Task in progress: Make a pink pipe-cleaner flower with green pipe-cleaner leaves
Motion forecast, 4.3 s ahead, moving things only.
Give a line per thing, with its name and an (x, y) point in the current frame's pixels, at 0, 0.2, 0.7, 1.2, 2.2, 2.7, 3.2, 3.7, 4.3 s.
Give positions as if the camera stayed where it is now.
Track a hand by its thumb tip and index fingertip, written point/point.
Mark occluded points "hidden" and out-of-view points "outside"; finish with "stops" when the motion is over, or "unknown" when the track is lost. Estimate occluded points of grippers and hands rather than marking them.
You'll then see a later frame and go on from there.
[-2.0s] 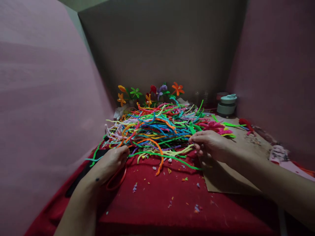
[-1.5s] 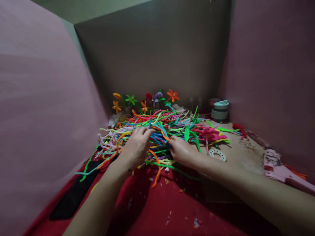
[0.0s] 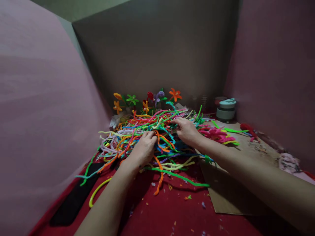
bunch of green pipe cleaners: hidden hidden hidden hidden (156, 121) (151, 119) (152, 115) (158, 81) (153, 104)
left hand: (154, 146)/(159, 145) (150, 143)/(159, 138) (151, 138)/(154, 122) (154, 144)/(160, 135) (152, 146)/(156, 134) (152, 146)/(156, 133) (153, 145)/(156, 133) (154, 144)/(157, 134) (159, 121)/(159, 112)
right hand: (176, 128)/(169, 123) (173, 137)/(166, 134) (176, 150)/(169, 147) (170, 118)/(165, 110) (162, 127)/(163, 125) (164, 118)/(163, 119) (162, 118)/(162, 117) (160, 97)/(162, 99) (159, 109)/(158, 112)

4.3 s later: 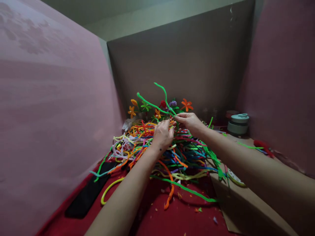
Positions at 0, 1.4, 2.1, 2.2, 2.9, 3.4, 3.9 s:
bunch of green pipe cleaners: (168, 112) (194, 91) (183, 136) (184, 137) (166, 138) (167, 139) (182, 147)
left hand: (172, 128)/(172, 120) (171, 129)/(174, 127) (194, 152)/(193, 148) (195, 150)/(193, 151) (177, 137)/(178, 141) (172, 137)/(174, 143) (186, 144)/(191, 152)
right hand: (173, 117)/(172, 120) (187, 112)/(188, 113) (190, 173)/(197, 173) (190, 175)/(198, 176) (196, 164)/(201, 165) (196, 167)/(193, 175) (199, 172)/(193, 172)

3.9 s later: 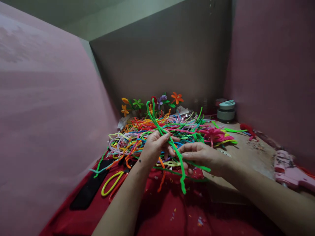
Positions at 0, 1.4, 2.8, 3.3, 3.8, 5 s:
bunch of green pipe cleaners: (167, 136) (180, 144) (177, 140) (177, 136) (194, 138) (202, 132)
left hand: (171, 134)/(176, 140) (182, 143)/(180, 151) (178, 143)/(176, 143) (181, 145)/(180, 148) (190, 153)/(189, 155) (192, 151)/(197, 152)
right hand: (182, 156)/(178, 158) (182, 152)/(185, 157) (185, 145)/(184, 145) (186, 142)/(184, 142) (188, 138)/(186, 144) (195, 131)/(194, 137)

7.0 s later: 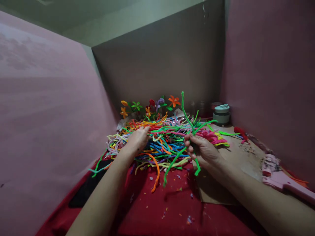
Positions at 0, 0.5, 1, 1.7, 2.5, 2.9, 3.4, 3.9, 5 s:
bunch of green pipe cleaners: (192, 133) (189, 139) (186, 138) (184, 141) (167, 145) (165, 138) (168, 137) (172, 135) (177, 144)
left hand: (149, 134)/(150, 131) (182, 158)/(186, 151) (158, 138)/(162, 137) (176, 154)/(175, 146) (169, 139)/(173, 145) (167, 146)/(169, 138) (161, 138)/(165, 134) (169, 139)/(168, 141) (177, 150)/(178, 150)
right hand: (188, 134)/(187, 138) (185, 138)/(184, 138) (185, 136)/(181, 141) (182, 141)/(179, 143) (174, 149)/(177, 157) (179, 141)/(181, 144) (181, 140)/(183, 142) (182, 140)/(184, 142) (178, 145)/(180, 145)

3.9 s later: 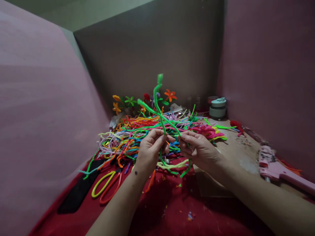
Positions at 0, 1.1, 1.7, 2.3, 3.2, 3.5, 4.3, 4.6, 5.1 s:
single green pipe cleaner: (155, 127) (155, 127) (155, 127) (155, 127) (158, 133) (148, 133) (157, 134) (153, 122) (154, 126)
bunch of green pipe cleaners: (170, 131) (176, 140) (179, 139) (177, 143) (158, 134) (149, 134) (156, 132) (152, 122) (153, 125)
left hand: (167, 135)/(167, 137) (176, 146)/(177, 146) (165, 144)/(171, 146) (174, 154)/(180, 146) unknown
right hand: (182, 136)/(183, 138) (177, 141)/(178, 141) (179, 141)/(181, 142) (176, 145)/(179, 145) (176, 146)/(173, 153) (171, 150)/(168, 158) (173, 167)/(175, 165) (170, 154)/(170, 155) (171, 152)/(172, 159)

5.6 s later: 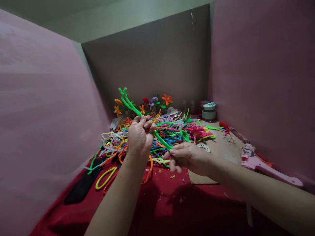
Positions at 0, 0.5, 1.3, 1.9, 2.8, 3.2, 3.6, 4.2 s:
single green pipe cleaner: (148, 125) (148, 120) (158, 132) (162, 135) (167, 136) (170, 137) (172, 137) (172, 138)
bunch of green pipe cleaners: (148, 125) (148, 120) (158, 132) (162, 135) (167, 136) (170, 137) (172, 137) (172, 138)
left hand: (147, 116)/(143, 118) (149, 115)/(145, 117) (160, 127)/(159, 129) (161, 129)/(158, 130) (164, 129)/(166, 130) (170, 135)/(170, 132) (171, 135)/(168, 141) (171, 141)/(168, 146)
right hand: (170, 152)/(165, 159) (167, 162)/(171, 171) (155, 135)/(158, 141) (162, 138)/(167, 144) (167, 139)/(169, 142) (171, 139)/(172, 143) (173, 139)/(174, 144) (175, 142)/(176, 146)

